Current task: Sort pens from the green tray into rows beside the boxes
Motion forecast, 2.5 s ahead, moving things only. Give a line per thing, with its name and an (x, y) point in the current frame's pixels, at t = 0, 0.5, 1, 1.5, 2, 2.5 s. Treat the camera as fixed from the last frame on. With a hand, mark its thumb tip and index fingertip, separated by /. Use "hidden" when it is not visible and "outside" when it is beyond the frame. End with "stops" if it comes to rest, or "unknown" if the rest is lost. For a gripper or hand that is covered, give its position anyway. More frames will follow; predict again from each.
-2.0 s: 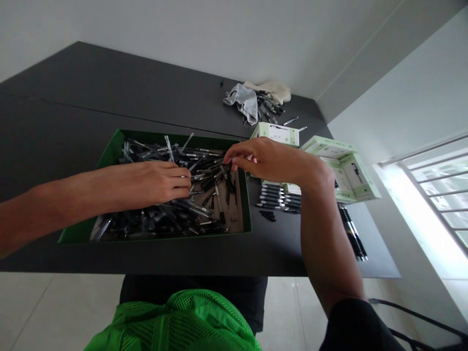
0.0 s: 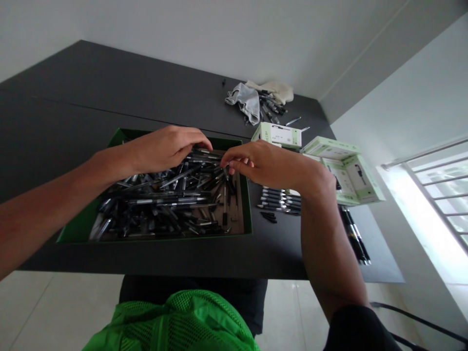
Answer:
left hand: (195, 145)/(210, 151) (202, 165)/(216, 161) (190, 176)/(204, 188) (184, 173)/(197, 183) (185, 179)/(186, 198) (195, 187)/(183, 198)
right hand: (234, 165)/(218, 170) (237, 164)/(220, 168) (242, 161)/(224, 165) (237, 161)/(223, 166) (229, 166)/(217, 171) (219, 167)/(219, 170)

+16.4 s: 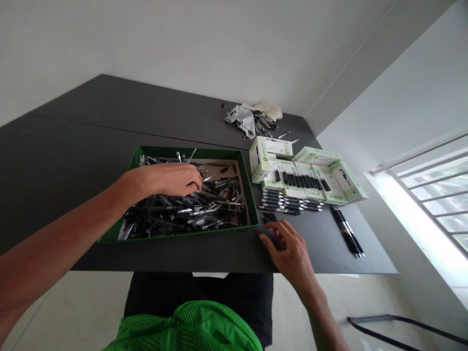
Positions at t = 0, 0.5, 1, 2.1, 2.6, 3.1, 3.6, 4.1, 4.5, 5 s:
right hand: (262, 232)/(263, 229) (269, 229)/(269, 229) (271, 218)/(273, 225) (219, 184)/(216, 185) (183, 213)/(167, 216) (202, 177)/(208, 183) (172, 204)/(160, 207) (192, 201)/(192, 209) (210, 191)/(205, 200) (189, 204)/(184, 212)

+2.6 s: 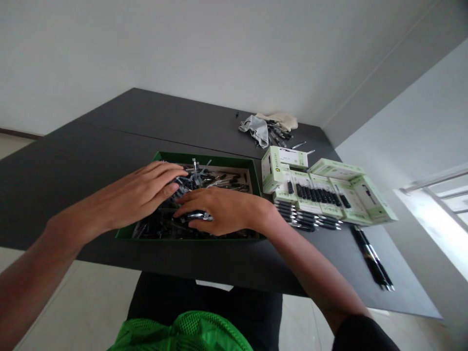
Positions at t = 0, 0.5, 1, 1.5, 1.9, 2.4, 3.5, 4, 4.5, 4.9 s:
left hand: (177, 185)/(188, 176) (174, 201)/(180, 196) (177, 193)/(198, 189) (172, 188)/(180, 194) (173, 189)/(181, 194) (176, 201)/(185, 207) (176, 209)/(174, 220) (175, 206)/(175, 218) (173, 203)/(168, 214) (171, 202)/(172, 209)
right hand: (193, 218)/(177, 219) (213, 184)/(218, 190) (183, 209)/(172, 210) (202, 207)/(201, 214) (220, 198)/(214, 207) (199, 209)/(193, 216) (203, 200)/(203, 208) unknown

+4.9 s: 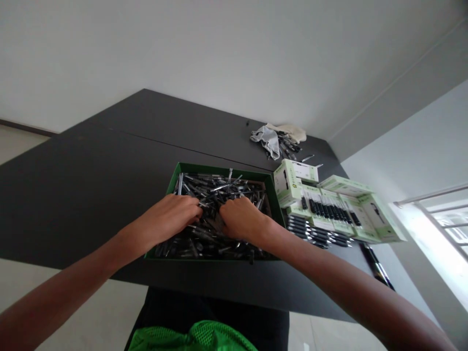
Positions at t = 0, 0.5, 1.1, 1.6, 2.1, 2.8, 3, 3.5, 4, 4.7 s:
small thin black pen part: hidden hidden hidden (255, 206) (301, 182) (308, 182) (308, 181) (319, 181) (326, 182) (322, 244)
left hand: (192, 215)/(192, 223) (201, 214)/(200, 221) (205, 215)/(206, 220) (203, 212)/(205, 214) (210, 214)/(213, 218) (206, 170)/(193, 188) (224, 193)/(206, 209) (210, 213)/(208, 219) (205, 220)/(207, 226) (243, 268)/(245, 271)
right hand: (224, 222)/(226, 219) (224, 222)/(231, 220) (241, 217)/(245, 223) (254, 204)/(253, 209) (306, 178)/(296, 185) (313, 177)/(302, 184) (315, 176)/(303, 184) (326, 174)/(313, 183) (337, 175)/(324, 186) (327, 247)/(323, 246)

